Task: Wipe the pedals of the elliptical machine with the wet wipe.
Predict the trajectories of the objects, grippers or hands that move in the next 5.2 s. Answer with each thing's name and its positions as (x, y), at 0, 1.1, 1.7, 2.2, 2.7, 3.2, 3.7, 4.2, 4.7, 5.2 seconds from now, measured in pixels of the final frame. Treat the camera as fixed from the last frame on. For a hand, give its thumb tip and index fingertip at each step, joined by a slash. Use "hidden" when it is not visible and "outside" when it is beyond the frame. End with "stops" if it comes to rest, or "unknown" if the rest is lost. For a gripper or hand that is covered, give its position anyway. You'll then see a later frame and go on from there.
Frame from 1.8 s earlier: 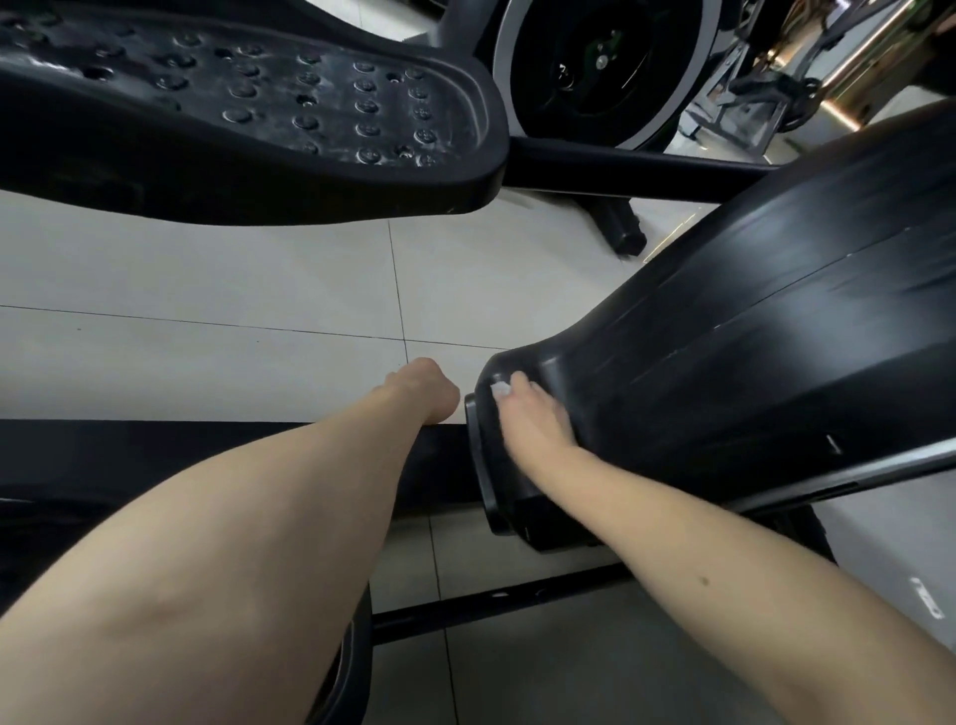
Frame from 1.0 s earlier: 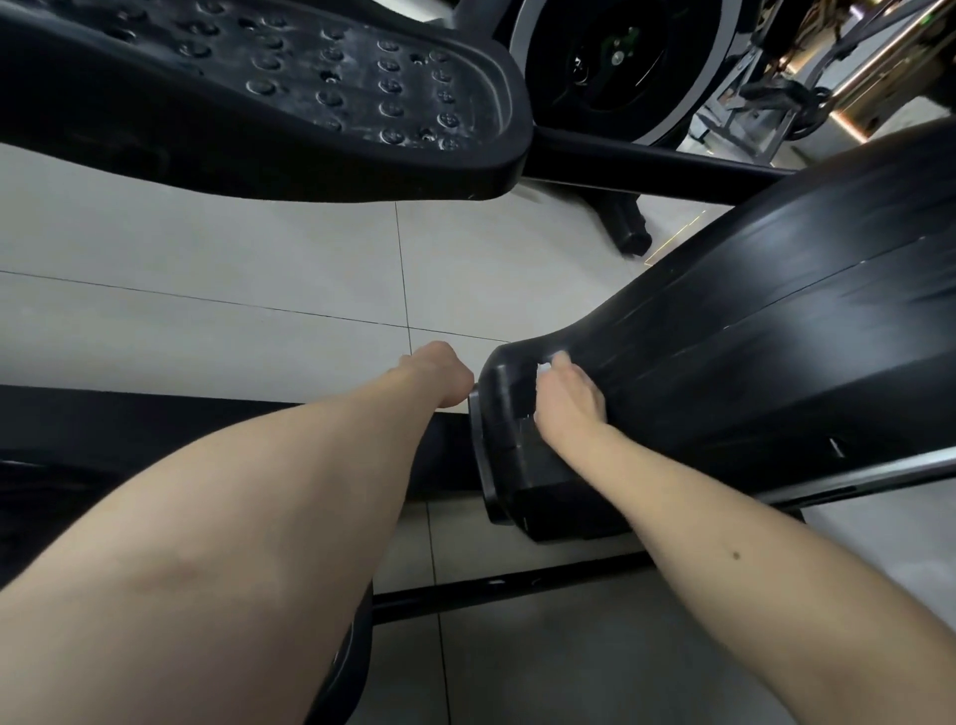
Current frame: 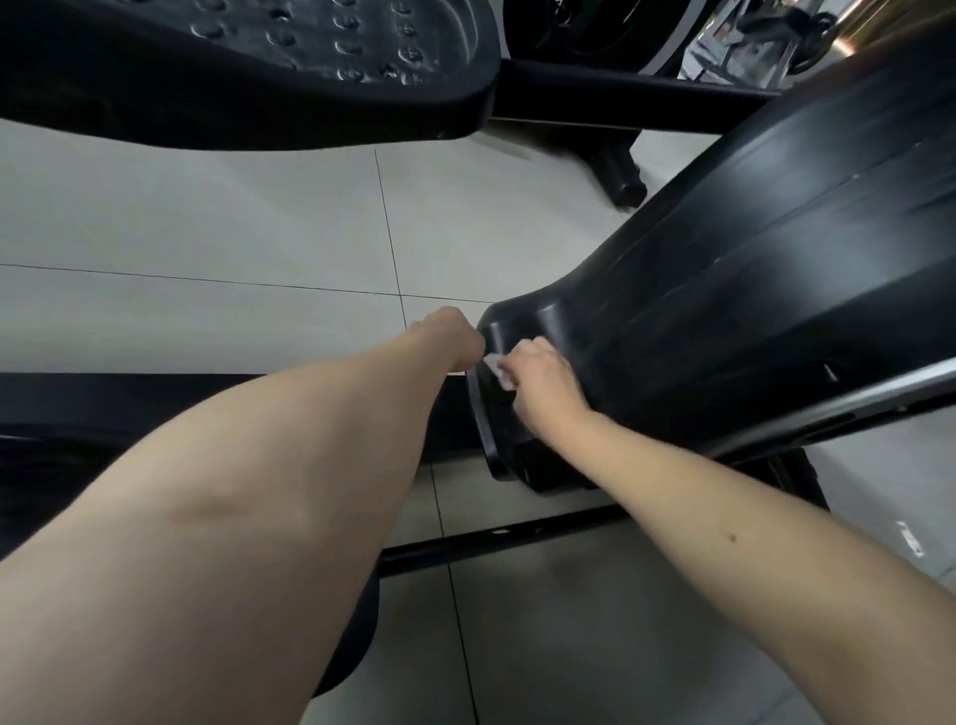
white wet wipe: (499, 371) (564, 504) (571, 520) (625, 480) (681, 431) (620, 478) (664, 551) (680, 499) (649, 499) (630, 498)
left hand: (462, 344)/(455, 340) (468, 372)/(465, 369) (488, 421)/(478, 423) (520, 474)/(507, 483) (594, 461)/(575, 470) (565, 493)/(545, 498) (577, 530)/(585, 510) (577, 526)/(588, 517) (573, 526)/(589, 519) (570, 537)/(586, 524)
right hand: (534, 389)/(509, 381) (590, 519)/(566, 514) (581, 537)/(569, 528) (646, 478)/(644, 476) (694, 442)/(707, 446) (628, 474)/(645, 483) (670, 555)/(669, 553) (689, 513)/(681, 494) (627, 519)/(632, 518) (612, 525)/(610, 524)

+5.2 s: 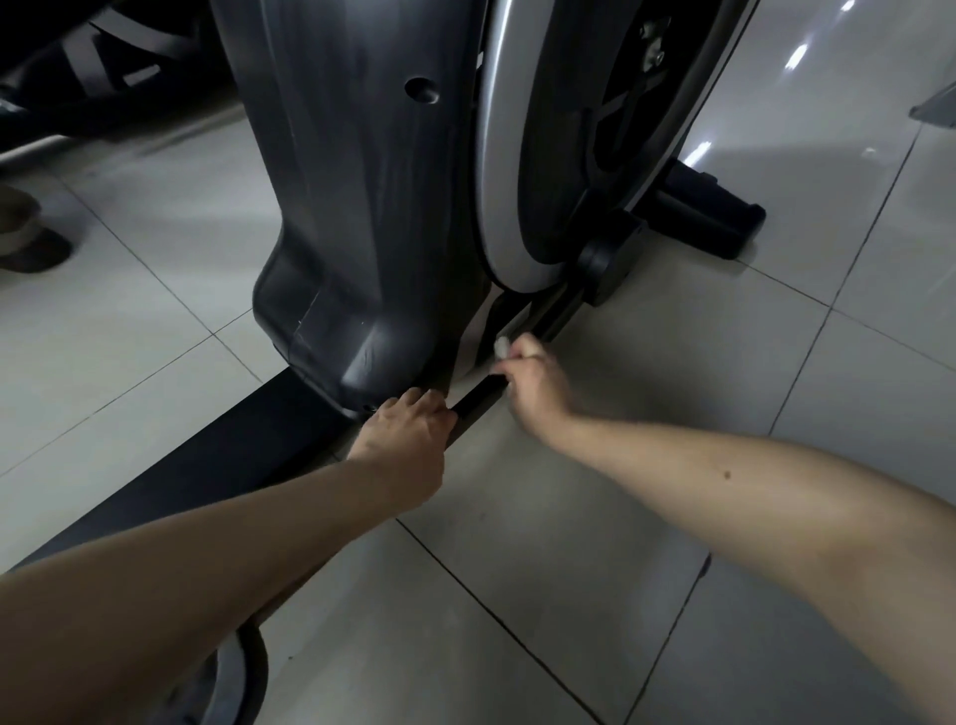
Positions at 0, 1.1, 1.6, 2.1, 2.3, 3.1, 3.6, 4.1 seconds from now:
white wet wipe: (502, 348) (393, 440) (455, 425) (453, 402) (449, 405) (425, 426) (401, 449) (351, 481)
left hand: (443, 430)/(459, 406) (316, 469)/(319, 472) (316, 460)/(314, 472) (343, 454)/(346, 453) (336, 454)/(338, 452) (310, 475)/(317, 485) (292, 474)/(292, 487) (261, 486)/(266, 494)
right hand: (504, 383)/(501, 384) (404, 461)/(389, 465) (468, 416)/(452, 409) (489, 406)/(468, 409) (479, 410)/(461, 408) (461, 429)/(430, 426) (429, 443)/(404, 456) (389, 469)/(359, 474)

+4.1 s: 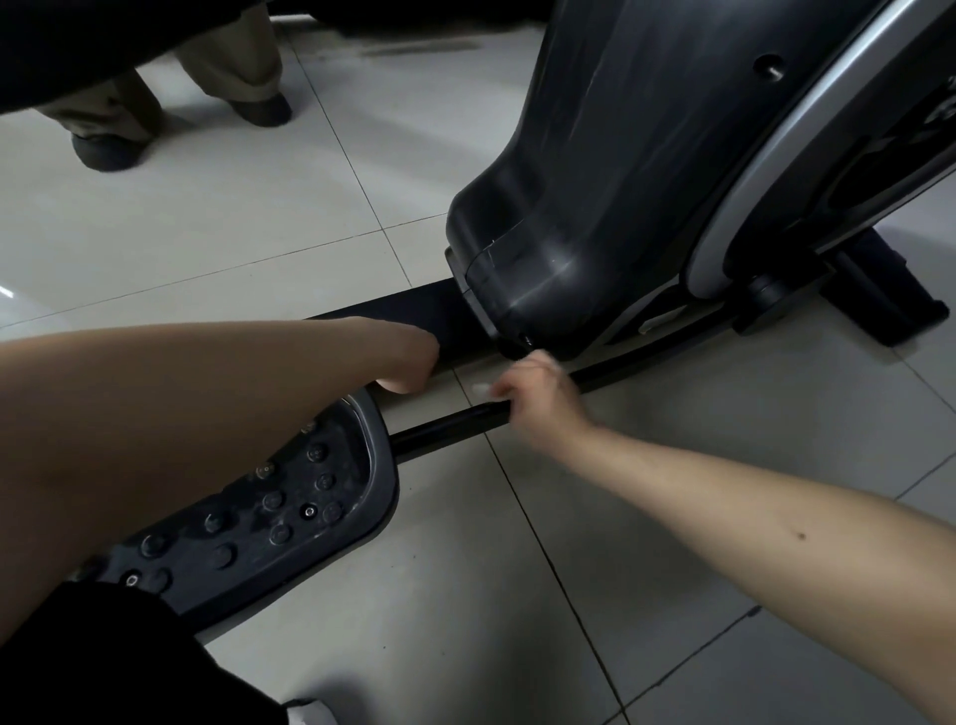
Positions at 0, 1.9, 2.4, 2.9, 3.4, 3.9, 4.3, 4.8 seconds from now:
white wet wipe: (485, 392) (411, 459) (542, 388) (392, 344) (347, 386) (284, 392) (25, 411) outside
right hand: (522, 395)/(494, 389) (428, 450)/(406, 442) (563, 396)/(539, 373) (398, 340)/(383, 327) (363, 376)/(353, 379) (290, 374)/(285, 376) (24, 390)/(36, 401) outside

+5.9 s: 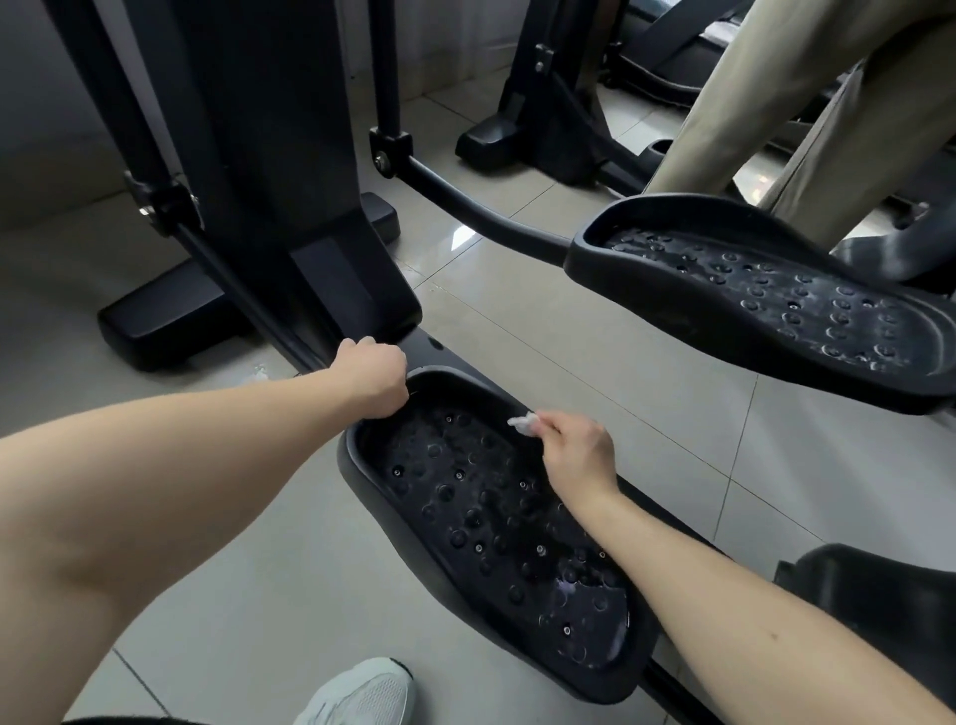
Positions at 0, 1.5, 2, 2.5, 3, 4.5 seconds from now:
white wet wipe: (523, 425) (565, 467) (559, 468) (561, 479) (551, 461) (441, 368)
left hand: (386, 379)/(391, 390) (554, 451)/(555, 455) (563, 464)/(558, 459) (572, 473)/(557, 471) (536, 424)/(532, 440) (343, 379)/(380, 385)
right hand: (533, 418)/(522, 423) (588, 463)/(588, 470) (578, 443)/(573, 463) (578, 449)/(575, 466) (567, 471)/(562, 461) (443, 361)/(439, 371)

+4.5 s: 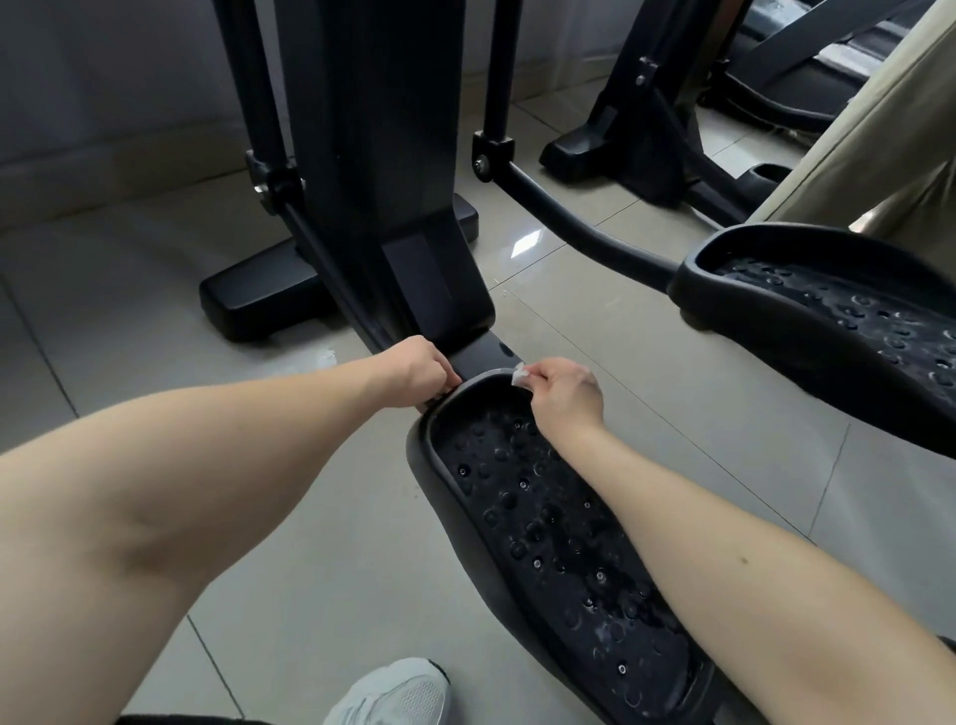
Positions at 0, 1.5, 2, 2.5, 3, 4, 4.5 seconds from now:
white wet wipe: (521, 377) (451, 497) (517, 589) (586, 676) (598, 682) (714, 630) (716, 661)
left hand: (426, 375)/(461, 386) (500, 403)/(504, 405) (506, 498)/(494, 499) (552, 569)/(539, 569) (609, 586)/(597, 591) (648, 592)/(640, 601) (653, 590)/(642, 598)
right hand: (524, 370)/(518, 379) (469, 514)/(461, 523) (527, 587)/(529, 619) (601, 697)/(602, 723) (610, 713)/outside (746, 690)/(714, 643) outside/(698, 676)

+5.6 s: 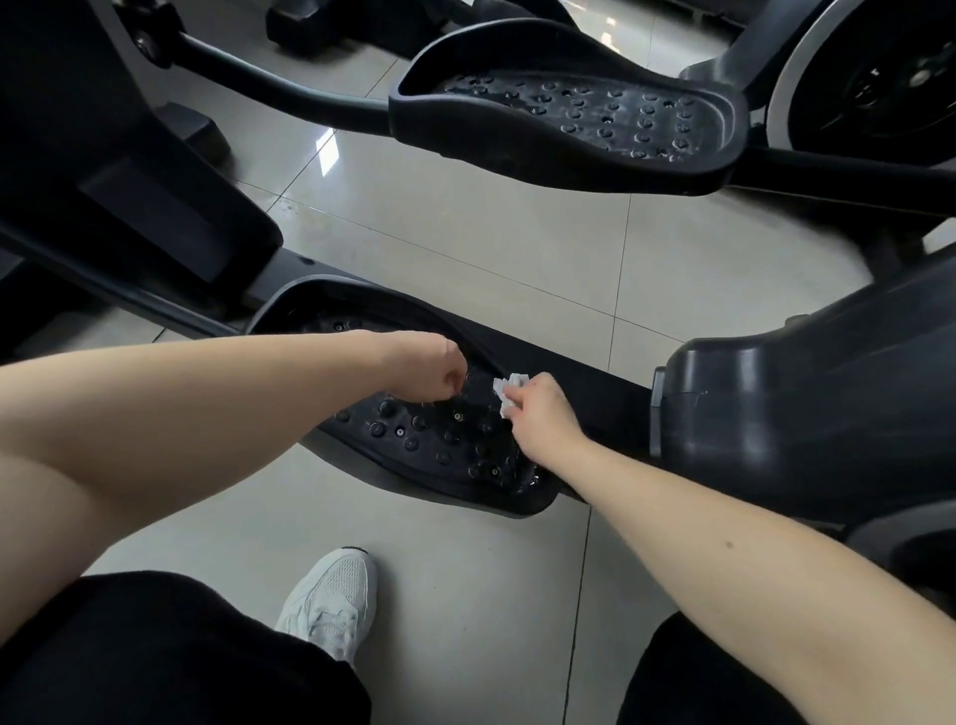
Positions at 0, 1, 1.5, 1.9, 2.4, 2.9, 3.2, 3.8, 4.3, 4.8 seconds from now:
white wet wipe: (508, 393) (472, 393) (467, 374) (415, 450) (424, 381) (412, 361) (378, 408) (352, 423) (325, 394) (289, 326)
left hand: (448, 380)/(453, 391) (420, 373)/(422, 386) (417, 366)/(420, 379) (400, 363)/(406, 374) (365, 340)/(371, 353) (337, 332)/(342, 345) (328, 321)/(335, 333) (312, 316)/(319, 327) (291, 311)/(303, 319) (240, 293)/(252, 305)
right hand: (514, 407)/(511, 407) (475, 413)/(474, 422) (486, 376)/(482, 376) (431, 458)/(422, 465) (432, 393)/(424, 396) (424, 371)/(411, 373) (395, 408)/(385, 421) (397, 422)/(363, 441) (359, 400)/(328, 408) (306, 331)/(297, 324)

